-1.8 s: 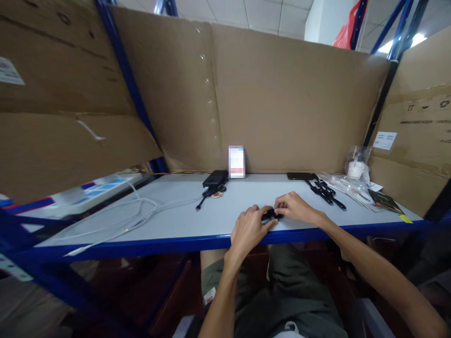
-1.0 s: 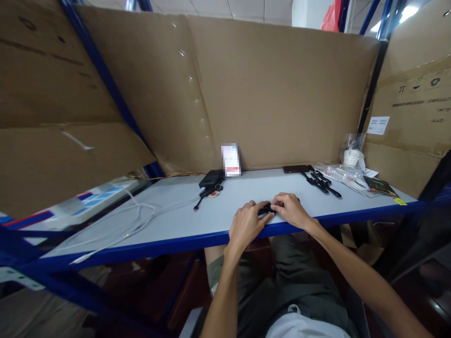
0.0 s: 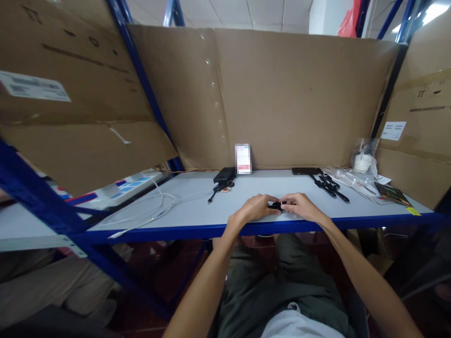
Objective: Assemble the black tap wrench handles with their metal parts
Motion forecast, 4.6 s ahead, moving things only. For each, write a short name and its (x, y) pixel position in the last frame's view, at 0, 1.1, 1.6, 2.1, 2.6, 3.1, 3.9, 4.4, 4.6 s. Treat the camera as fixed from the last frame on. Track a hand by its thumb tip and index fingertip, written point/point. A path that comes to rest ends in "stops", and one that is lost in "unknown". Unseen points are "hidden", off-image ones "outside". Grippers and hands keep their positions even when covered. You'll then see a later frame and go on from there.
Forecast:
left hand: (278, 213)/(280, 203) (276, 213)/(277, 207) (273, 212)/(279, 201) (271, 212)/(276, 212) (272, 213)/(277, 210) (272, 214)/(278, 210) (268, 204)/(277, 205) (275, 207)/(279, 208) (268, 204)/(276, 200)
right hand: (281, 207)/(278, 206) (290, 202)/(285, 198) (289, 206)/(284, 204) (286, 206)/(283, 205) (288, 205)/(278, 198) (285, 206)/(276, 204) (287, 205)/(281, 203) stops

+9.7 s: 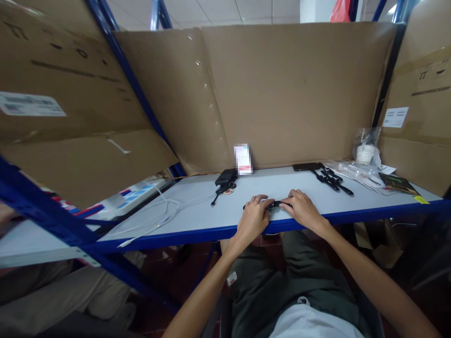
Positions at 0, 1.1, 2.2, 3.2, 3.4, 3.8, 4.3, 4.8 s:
left hand: (263, 210)/(275, 200) (272, 208)/(275, 200) (267, 206)/(272, 203) (267, 207)/(274, 204) (266, 207)/(275, 204) (266, 207)/(275, 204) (268, 204)/(273, 201) (270, 205)/(273, 205)

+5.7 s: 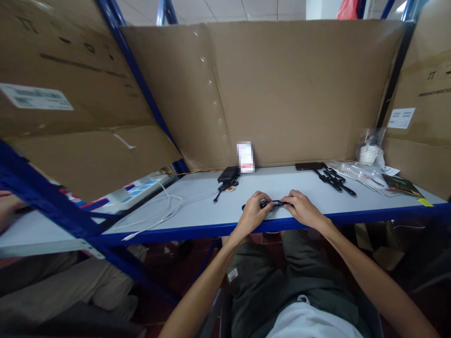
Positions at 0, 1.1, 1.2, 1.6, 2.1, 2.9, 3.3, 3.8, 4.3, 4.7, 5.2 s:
black smartwatch: (276, 203) (280, 183) (272, 175) stops
black smartwatch: (326, 178) (326, 178) (326, 178) (326, 178) (320, 184) (283, 175) stops
black smartwatch: (340, 185) (340, 185) (340, 185) (333, 178) (331, 185) (298, 173) stops
black smartwatch: (333, 174) (333, 174) (333, 174) (333, 174) (333, 174) (330, 171) (350, 190) (344, 189) (331, 200) (274, 196) (322, 184)
right hand: (286, 205)/(279, 203) (286, 189)/(289, 189) (295, 186)/(299, 188) (332, 183)/(333, 175) (334, 197)/(327, 189) (328, 181)/(328, 180) (378, 208)/(361, 200) (357, 198)/(351, 192) (351, 212)/(341, 200) (281, 208)/(276, 200) (328, 195)/(325, 191)

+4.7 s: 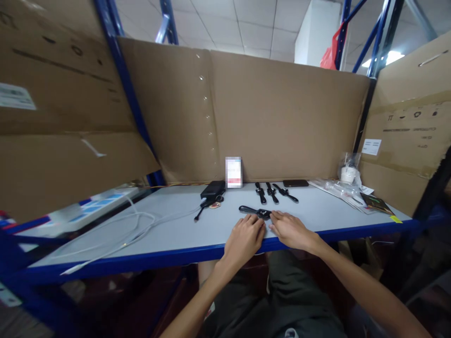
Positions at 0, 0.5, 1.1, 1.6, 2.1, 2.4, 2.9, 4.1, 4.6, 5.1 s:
black smartwatch: (264, 214) (309, 201) (286, 216) (273, 219) (278, 224) (278, 224) (279, 223) (281, 218) stops
left hand: (263, 225)/(262, 229) (262, 225)/(262, 229) (261, 222)/(265, 215) (265, 225)/(268, 218) (268, 227)/(272, 221) (268, 225)/(271, 225) (267, 223)/(273, 223) (266, 215)/(270, 219) (267, 221)/(274, 218) (263, 221)/(274, 216)
right hand: (270, 226)/(264, 218) (314, 212)/(311, 208) (297, 232)/(289, 221) (284, 225)/(277, 217) (292, 227)/(280, 223) (290, 228)/(280, 226) (289, 228)/(278, 225) (286, 225)/(285, 223) stops

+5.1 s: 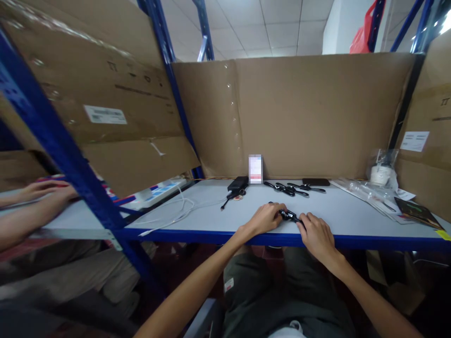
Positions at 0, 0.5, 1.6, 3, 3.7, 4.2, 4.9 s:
black smartwatch: (290, 216) (290, 217) (289, 216) (289, 216) (287, 215) (291, 213) (349, 210)
left hand: (277, 217)/(289, 213) (277, 217)/(290, 215) (276, 220)/(290, 218) (284, 215)/(288, 215) (276, 209)/(278, 209) (281, 219)/(285, 209) (278, 222)/(280, 209)
right hand: (300, 223)/(300, 222) (300, 223)/(300, 222) (300, 222)/(300, 221) (300, 223)/(300, 222) (300, 223)/(299, 223) (303, 219)/(300, 218) (357, 217)/(357, 214)

